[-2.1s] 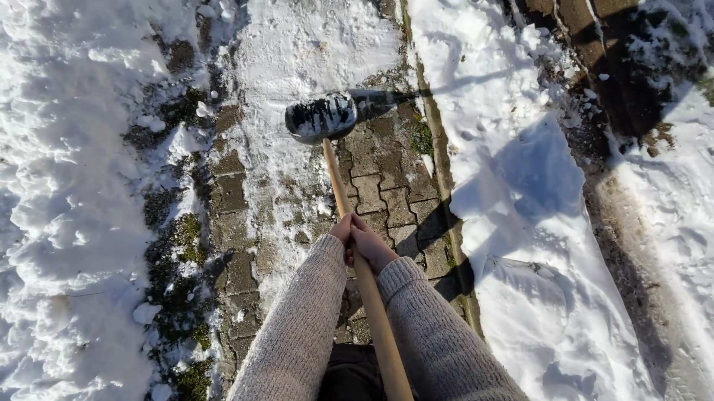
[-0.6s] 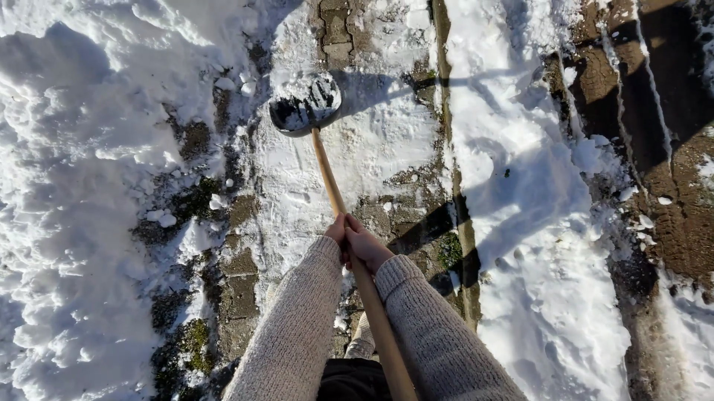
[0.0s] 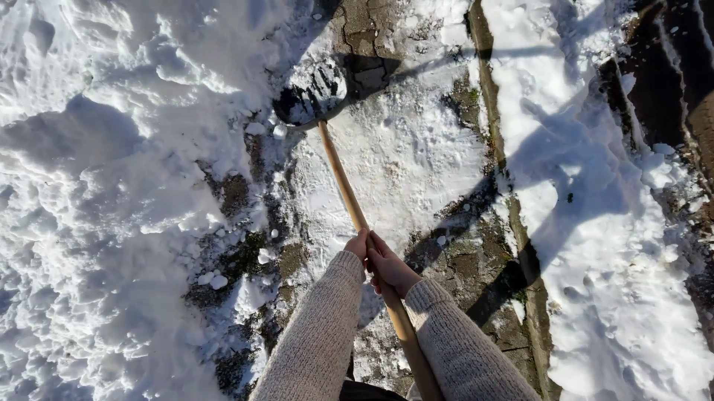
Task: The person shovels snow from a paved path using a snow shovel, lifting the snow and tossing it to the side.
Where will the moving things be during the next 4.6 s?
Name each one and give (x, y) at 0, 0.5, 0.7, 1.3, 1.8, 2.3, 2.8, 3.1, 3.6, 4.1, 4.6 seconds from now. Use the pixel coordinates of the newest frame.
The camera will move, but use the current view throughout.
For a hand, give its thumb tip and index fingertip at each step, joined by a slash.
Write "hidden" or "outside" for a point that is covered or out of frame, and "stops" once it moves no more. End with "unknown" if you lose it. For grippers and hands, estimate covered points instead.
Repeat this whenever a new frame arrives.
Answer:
black snow shovel with wooden handle: (339, 173) (326, 159) (323, 163) (175, 134) (263, 233) (372, 317) (368, 323) (359, 316) (358, 312) (345, 294) (277, 261)
left hand: (367, 226)/(366, 241) (353, 218)/(353, 223) (347, 219)/(349, 231) (240, 202)/(253, 212) (328, 274)/(330, 285) (410, 350)/(417, 368) (406, 380)/(398, 370) (405, 368)/(397, 360) (401, 383)/(392, 375) (351, 347)/(355, 328) (295, 380)/(284, 393)
right hand: (367, 248)/(371, 232) (348, 267)/(351, 257) (343, 278)/(345, 268) (276, 292)/(278, 262) (347, 391)/(344, 355) outside outside/(408, 395) outside/(404, 392) outside/(401, 387) (355, 346)/(357, 315) (282, 263)/(298, 241)

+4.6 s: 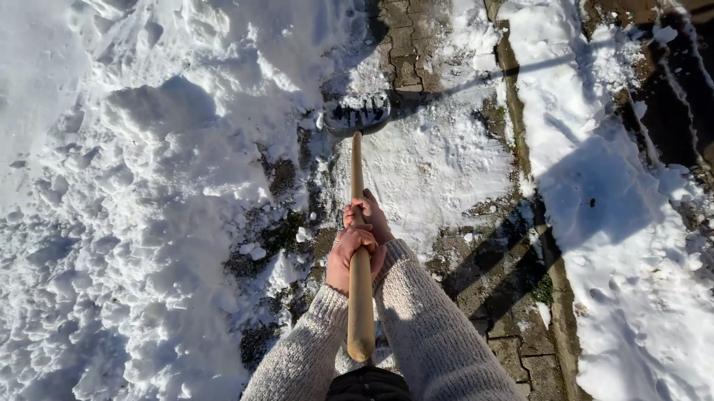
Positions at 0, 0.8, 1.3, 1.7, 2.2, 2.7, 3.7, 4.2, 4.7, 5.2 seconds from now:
black snow shovel with wooden handle: (357, 176) (363, 113) (366, 110) (378, 91) (389, 75) (427, 41) outside (471, 10) (459, 9) (443, 18)
left hand: (381, 244)/(371, 253) (394, 149)/(387, 166) (383, 132)/(375, 154) (419, 118)/(417, 135) (436, 90)/(431, 109) (495, 79)/(508, 51) (443, 60)/(452, 60) (484, 27)/(489, 42) (507, 26)/(509, 41) (468, 34)/(479, 44)
right hand: (348, 198)/(359, 190) (357, 135)/(362, 135) (351, 130)/(365, 126) (376, 121)/(382, 119) (382, 100)/(382, 98) (443, 63)/(437, 58) outside outside/(521, 2) outside (488, 4)/(474, 10)

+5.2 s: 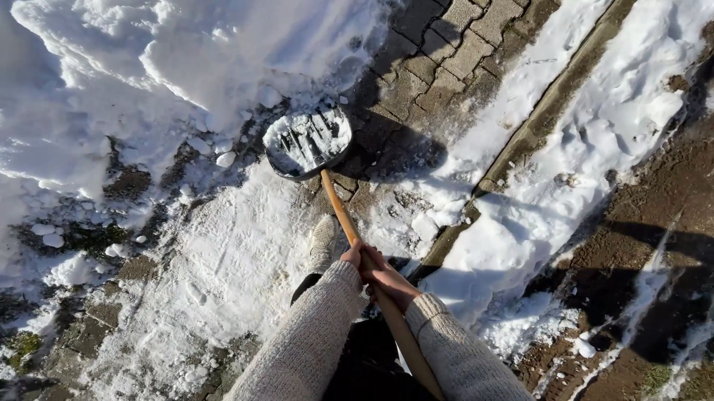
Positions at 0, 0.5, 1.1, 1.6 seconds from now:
black snow shovel with wooden handle: (338, 208) (381, 232) (380, 216) (381, 213)
left hand: (353, 242)/(364, 255) (403, 253)/(416, 270) (405, 247)/(415, 263) (395, 238)/(406, 257)
right hand: (357, 265)/(358, 242) (418, 295)/(420, 276) (425, 277)/(418, 259) (425, 283)/(418, 257)

